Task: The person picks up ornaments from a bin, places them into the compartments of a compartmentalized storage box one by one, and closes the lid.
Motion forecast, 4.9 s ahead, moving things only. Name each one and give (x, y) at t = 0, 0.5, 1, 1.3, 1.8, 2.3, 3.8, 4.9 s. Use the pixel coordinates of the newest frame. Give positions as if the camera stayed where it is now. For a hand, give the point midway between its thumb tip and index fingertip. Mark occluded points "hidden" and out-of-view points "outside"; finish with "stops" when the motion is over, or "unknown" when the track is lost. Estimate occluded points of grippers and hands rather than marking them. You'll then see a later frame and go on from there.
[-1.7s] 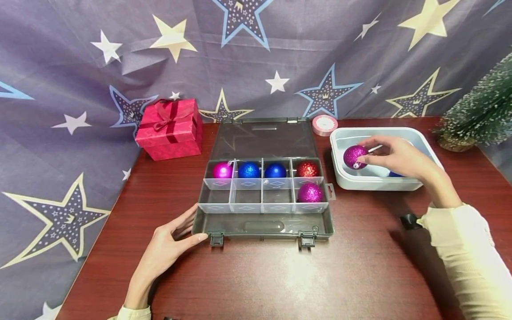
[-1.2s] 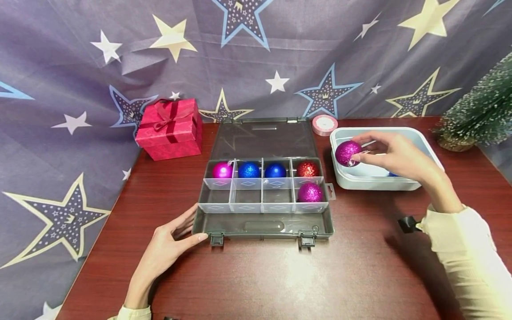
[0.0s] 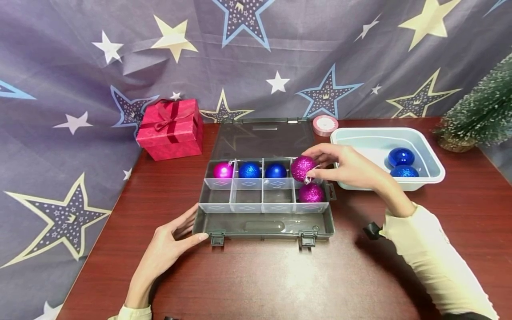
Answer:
pink glitter ornament: (304, 169) (287, 175) (281, 182) (281, 183) (276, 194) stops
shiny blue ornament: (401, 158) (401, 158) (401, 158) (401, 158) (401, 158) (401, 158) (400, 158) (382, 153)
right hand: (302, 165) (285, 172) (277, 178) (276, 180) (277, 181) (297, 173) (390, 151) (377, 151)

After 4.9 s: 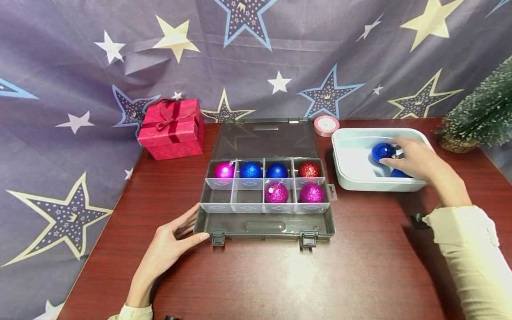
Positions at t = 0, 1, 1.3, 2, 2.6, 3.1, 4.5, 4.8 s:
shiny blue ornament: (383, 154) (368, 151) (360, 149) (341, 151) (315, 158) (290, 165) (250, 194) (250, 194)
right hand: (379, 152) (362, 150) (355, 150) (337, 152) (311, 160) (285, 166) (248, 181) (261, 177)

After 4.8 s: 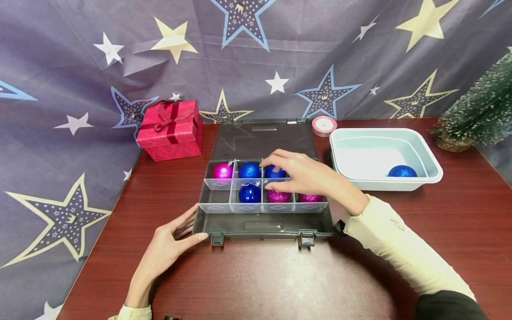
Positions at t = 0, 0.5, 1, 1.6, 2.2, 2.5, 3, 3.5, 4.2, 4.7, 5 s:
blue glitter ornament: (402, 172) (402, 172) (402, 172) (402, 172) (398, 171) (392, 170) (382, 168) (376, 159) (365, 155) (352, 151) (343, 150)
right hand: (260, 177) (317, 158) (372, 157) (388, 162) (396, 164) (390, 166) (376, 167) (370, 157) (360, 153) (348, 150) (341, 148)

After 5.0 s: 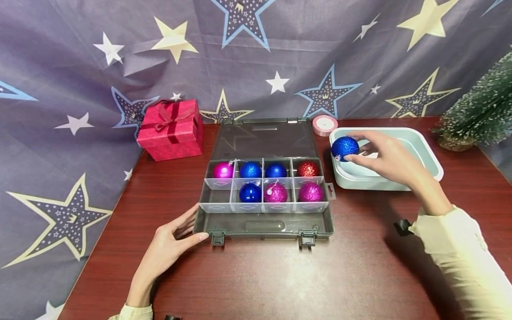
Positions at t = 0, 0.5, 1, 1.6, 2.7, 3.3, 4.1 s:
blue glitter ornament: (345, 149) (323, 150) (298, 152) (271, 159) (234, 173) (225, 181) (217, 194)
right hand: (342, 147) (319, 148) (294, 152) (267, 159) (229, 173) (218, 179) (216, 181)

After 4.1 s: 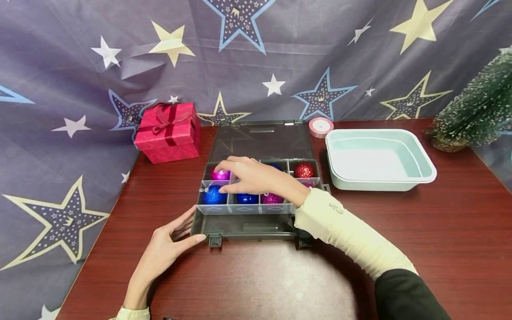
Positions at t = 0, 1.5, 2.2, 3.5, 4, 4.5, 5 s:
translucent gray storage box lid: (261, 141) (261, 141) (261, 141) (262, 141) (261, 138) (261, 130) (260, 121)
left hand: (197, 219) (191, 200) (194, 133) (202, 136) (200, 132) (192, 128) (182, 126)
right hand: (213, 182) (299, 128) (297, 118) (299, 122) (302, 119) (302, 114) (309, 108)

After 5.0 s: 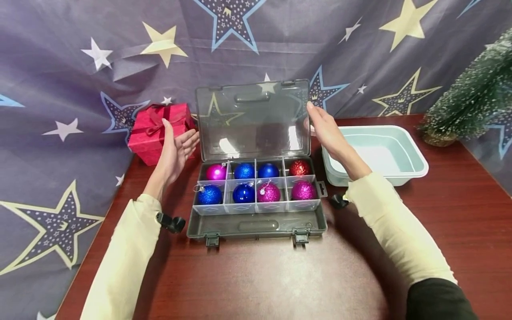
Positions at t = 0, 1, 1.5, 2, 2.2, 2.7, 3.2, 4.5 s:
translucent gray storage box lid: (254, 120) (252, 128) (252, 147) (253, 170) (254, 176) (257, 189) (258, 194) (257, 194)
left hand: (176, 126) (166, 143) (168, 158) (175, 181) (179, 182) (185, 206) (191, 213) (192, 214)
right hand: (302, 106) (315, 125) (322, 146) (318, 168) (318, 175) (317, 196) (315, 207) (313, 214)

